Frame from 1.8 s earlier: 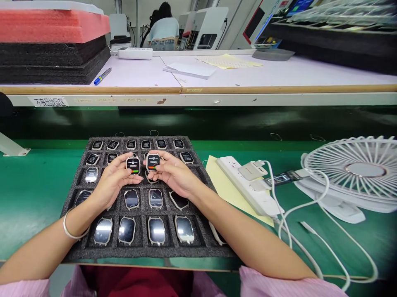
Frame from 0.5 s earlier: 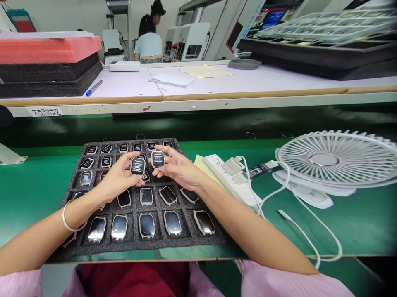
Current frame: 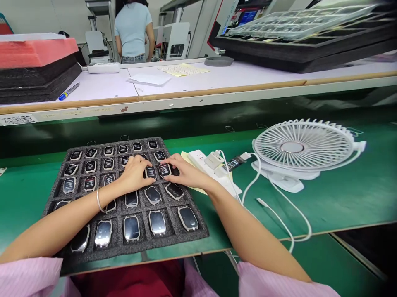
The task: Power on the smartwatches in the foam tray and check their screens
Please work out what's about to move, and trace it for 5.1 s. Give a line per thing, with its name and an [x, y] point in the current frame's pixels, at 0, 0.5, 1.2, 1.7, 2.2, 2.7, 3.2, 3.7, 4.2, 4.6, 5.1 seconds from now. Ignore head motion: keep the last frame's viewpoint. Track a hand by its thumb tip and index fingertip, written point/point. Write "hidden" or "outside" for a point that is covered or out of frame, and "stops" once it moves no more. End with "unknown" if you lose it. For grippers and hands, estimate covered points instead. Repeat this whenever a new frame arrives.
silver square smartwatch: [150, 172] [130, 178] [130, 178] hidden hidden hidden hidden hidden hidden hidden hidden
silver square smartwatch: [164, 170] [150, 175] [150, 175] hidden hidden hidden hidden hidden hidden hidden hidden
silver square smartwatch: [61, 206] [62, 210] [50, 192] [98, 169] [100, 175] stops
silver square smartwatch: hidden [87, 207] [84, 208] [112, 171] [112, 175] stops
left hand: [154, 181]/[153, 167] [66, 203]/[62, 202] [63, 193]/[58, 194] [110, 171]/[107, 163] [109, 177]/[108, 168] stops
right hand: [166, 177]/[159, 164] [148, 183]/[142, 179] [87, 213]/[83, 209] [112, 173]/[111, 163] [113, 179]/[110, 168] stops

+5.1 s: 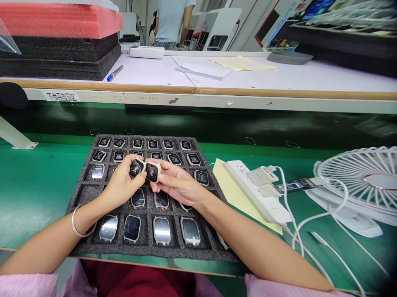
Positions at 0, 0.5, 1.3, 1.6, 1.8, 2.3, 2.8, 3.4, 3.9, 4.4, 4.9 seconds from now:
silver square smartwatch: [136, 168] [137, 169] [141, 165] [143, 165] stops
silver square smartwatch: [152, 172] [152, 173] [159, 166] [159, 167] stops
left hand: [144, 172]/[143, 161] [145, 173]/[144, 163] [142, 161]/[142, 153] [146, 170]/[144, 157] [146, 172]/[144, 160] [146, 171]/[144, 161] [145, 171]/[144, 155] [144, 165]/[146, 159] [146, 170]/[146, 160] stops
right hand: [157, 177]/[147, 162] [158, 177]/[147, 162] [161, 161]/[155, 157] [158, 170]/[154, 159] [157, 172]/[153, 159] [157, 172]/[153, 160] [159, 171]/[156, 157] [160, 165]/[157, 160] [158, 171]/[157, 160] [159, 170]/[155, 160] [159, 173]/[155, 159]

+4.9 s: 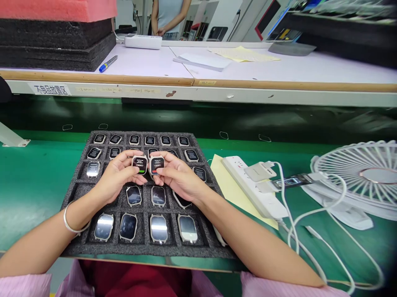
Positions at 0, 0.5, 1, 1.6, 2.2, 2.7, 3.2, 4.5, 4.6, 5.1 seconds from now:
silver square smartwatch: [140, 165] [150, 282] [130, 165] [135, 160] [136, 163] [135, 164] [135, 164] [135, 164] [135, 164] [139, 166]
silver square smartwatch: [157, 165] [148, 170] [152, 165] [156, 161] [154, 163] [152, 164] [152, 163] [152, 164] [152, 164] [156, 165]
right hand: [154, 171]/[151, 156] [148, 184]/[145, 158] unknown

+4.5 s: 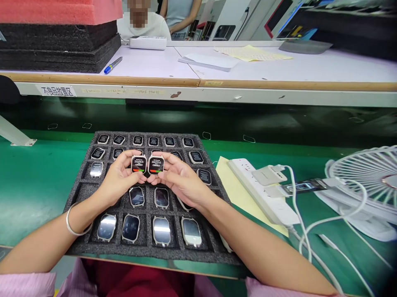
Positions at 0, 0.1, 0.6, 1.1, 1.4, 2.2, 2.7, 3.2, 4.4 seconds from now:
right hand: [157, 176]/[153, 155] [156, 176]/[152, 156] [157, 173]/[155, 156] [156, 172]/[155, 157] [158, 165]/[154, 156] unknown

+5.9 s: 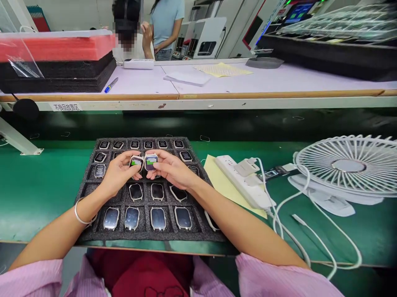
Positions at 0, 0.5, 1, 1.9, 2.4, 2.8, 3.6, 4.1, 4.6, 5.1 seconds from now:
silver square smartwatch: [136, 163] [139, 168] [135, 165] [137, 168] [138, 168] [139, 168] [134, 168] [91, 192] stops
silver square smartwatch: [151, 163] [153, 165] [153, 164] [152, 164] [153, 165] [153, 165] [148, 168] [113, 193] [113, 194] [112, 197]
silver square smartwatch: [136, 191] [136, 191] [136, 191] [136, 191] [136, 191] [136, 191] [136, 191] [136, 192] [135, 193] [136, 170]
left hand: [144, 167]/[140, 154] [143, 169]/[141, 158] [138, 170]/[136, 156] [142, 177]/[138, 159] [143, 175]/[138, 161] [139, 173]/[139, 160] [139, 178]/[135, 158] [91, 198]/[93, 184] [137, 194]/[131, 190] [141, 177]/[137, 172]
right hand: [151, 165]/[147, 154] [151, 167]/[148, 158] [154, 171]/[149, 157] [154, 174]/[150, 158] [153, 173]/[149, 159] [156, 175]/[150, 159] [150, 180]/[145, 160] [113, 203]/[113, 186] [151, 187]/[158, 185] [154, 188]/[157, 187]

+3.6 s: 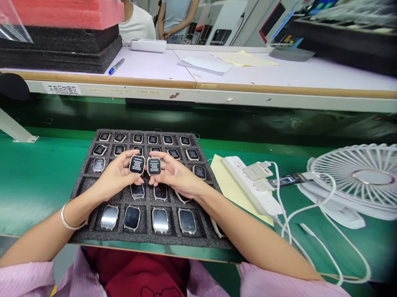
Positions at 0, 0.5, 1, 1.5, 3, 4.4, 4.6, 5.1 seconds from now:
silver square smartwatch: [137, 164] [88, 187] stops
silver square smartwatch: [154, 166] [112, 190] [112, 193] [112, 196] hidden hidden hidden hidden
silver square smartwatch: [138, 191] [137, 190] [136, 190] [139, 167] [135, 162] stops
silver square smartwatch: [161, 191] [161, 191] [158, 192] [163, 188] [150, 164] stops
left hand: [142, 176]/[139, 153] [88, 193]/[90, 177] [138, 192]/[131, 187] [145, 175]/[141, 170] [141, 166]/[140, 156] stops
right hand: [154, 179]/[150, 156] [112, 200]/[112, 182] [153, 185]/[161, 183] [158, 187]/[162, 186] [153, 170]/[145, 156] stops

